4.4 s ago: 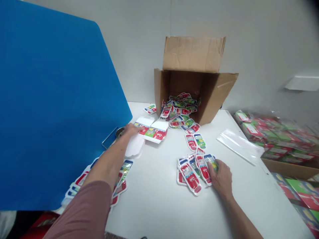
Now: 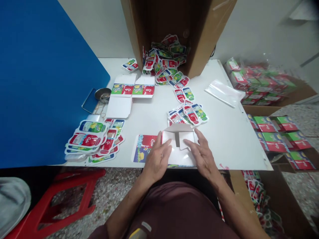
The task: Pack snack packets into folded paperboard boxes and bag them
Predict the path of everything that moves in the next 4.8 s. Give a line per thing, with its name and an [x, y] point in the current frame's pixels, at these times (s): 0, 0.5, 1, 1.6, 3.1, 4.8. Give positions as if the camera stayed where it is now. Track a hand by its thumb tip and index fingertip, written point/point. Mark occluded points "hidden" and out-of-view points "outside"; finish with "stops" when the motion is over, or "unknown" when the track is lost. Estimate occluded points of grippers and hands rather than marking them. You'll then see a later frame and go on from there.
printed paperboard box: [178, 144] [178, 144] [178, 147] [178, 148] [153, 160] [137, 129]
left hand: [170, 148]/[172, 140] [170, 144]/[162, 124] [169, 142]/[165, 128] [170, 140]/[168, 130] [107, 151]/[136, 135] [139, 134]/[129, 126]
right hand: [188, 148]/[184, 141] [184, 143]/[198, 123] [185, 145]/[187, 128] [178, 145]/[181, 130] [173, 176]/[164, 165] [191, 112]/[203, 106]

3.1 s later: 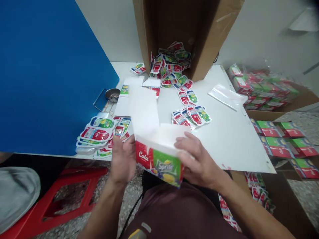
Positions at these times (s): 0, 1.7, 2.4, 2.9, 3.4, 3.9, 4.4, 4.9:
printed paperboard box: [159, 151] [143, 125] stops
stack of red and green snack packets: hidden [194, 113] [207, 116] [186, 140] [177, 143] stops
left hand: [120, 138]/[143, 129] [147, 127]/[139, 119] [198, 114]/[197, 116] [185, 142]/[182, 137] [178, 144]/[176, 142] [178, 145]/[177, 144] [177, 144]/[177, 143] [178, 143]/[178, 141]
right hand: [177, 167]/[170, 153] [194, 112]/[207, 108] [211, 118]/[213, 116] [198, 140]/[191, 137] [192, 114]/[199, 114] [193, 116]/[192, 115] [184, 121]/[188, 114] [183, 122]/[187, 116]

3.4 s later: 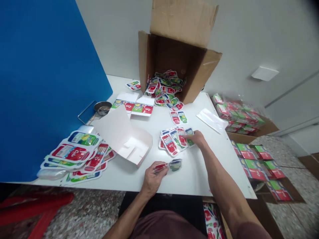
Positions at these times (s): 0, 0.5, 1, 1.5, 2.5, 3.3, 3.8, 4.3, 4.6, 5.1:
stack of red and green snack packets: [167, 167] [167, 168] [169, 166] [169, 166] [171, 167] [171, 163] [173, 162] [173, 163] [174, 167] [175, 167]
left hand: [168, 168]/[166, 166] [168, 169]/[167, 167] [167, 168]/[167, 167] [168, 167]/[168, 164] [171, 173]/[168, 165] [171, 169]/[169, 160] [174, 169]/[172, 158] [174, 169]/[171, 159] [174, 171]/[173, 166] [176, 176]/[162, 154]
right hand: [182, 136]/[189, 136] [184, 140]/[182, 138] [174, 142]/[178, 135] [173, 143]/[178, 137] [172, 138]/[179, 131] [185, 146]/[186, 142] [187, 146]/[187, 143] [174, 149]/[171, 142] [174, 146]/[174, 144] [186, 154]/[175, 160]

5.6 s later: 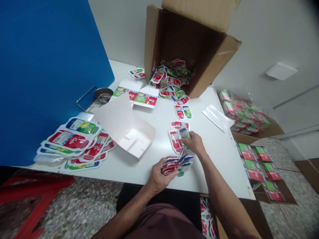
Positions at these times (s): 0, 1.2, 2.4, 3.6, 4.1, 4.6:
red and green twin snack packet: [183, 112] [183, 112] [183, 112] [180, 112] [184, 105] [180, 103]
red and green twin snack packet: [180, 125] [198, 122] hidden hidden hidden hidden
left hand: [177, 173]/[172, 160] [177, 172]/[173, 161] [176, 169]/[172, 161] [180, 165]/[172, 156] unknown
right hand: [182, 139]/[184, 137] [199, 123]/[200, 121] [183, 144]/[183, 136] [180, 112]/[187, 111] [184, 101]/[181, 101] [183, 99]/[180, 98]

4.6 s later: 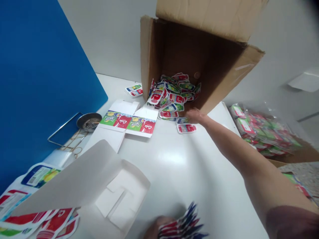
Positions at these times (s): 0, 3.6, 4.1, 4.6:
stack of red and green snack packets: [182, 227] hidden hidden [179, 219]
right hand: [190, 120]/[186, 118] [167, 91]/[169, 85] [164, 111]/[166, 103] [172, 136]/[171, 126]

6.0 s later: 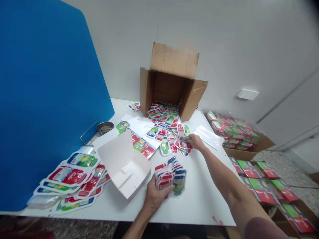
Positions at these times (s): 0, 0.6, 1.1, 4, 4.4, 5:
stack of red and green snack packets: [170, 177] [171, 175] [172, 175] [175, 184] [176, 185] [180, 181]
red and green twin snack packet: [168, 146] [168, 146] [168, 146] [171, 149] [175, 151] hidden
left hand: [173, 185]/[166, 174] [173, 184]/[166, 174] [173, 184]/[166, 174] [178, 197]/[168, 179] [178, 195]/[168, 178] [182, 196]/[168, 172]
right hand: [187, 140]/[188, 141] [208, 153]/[208, 154] [198, 152]/[200, 150] [168, 148]/[173, 144] [173, 148]/[176, 144] [190, 157]/[179, 169]

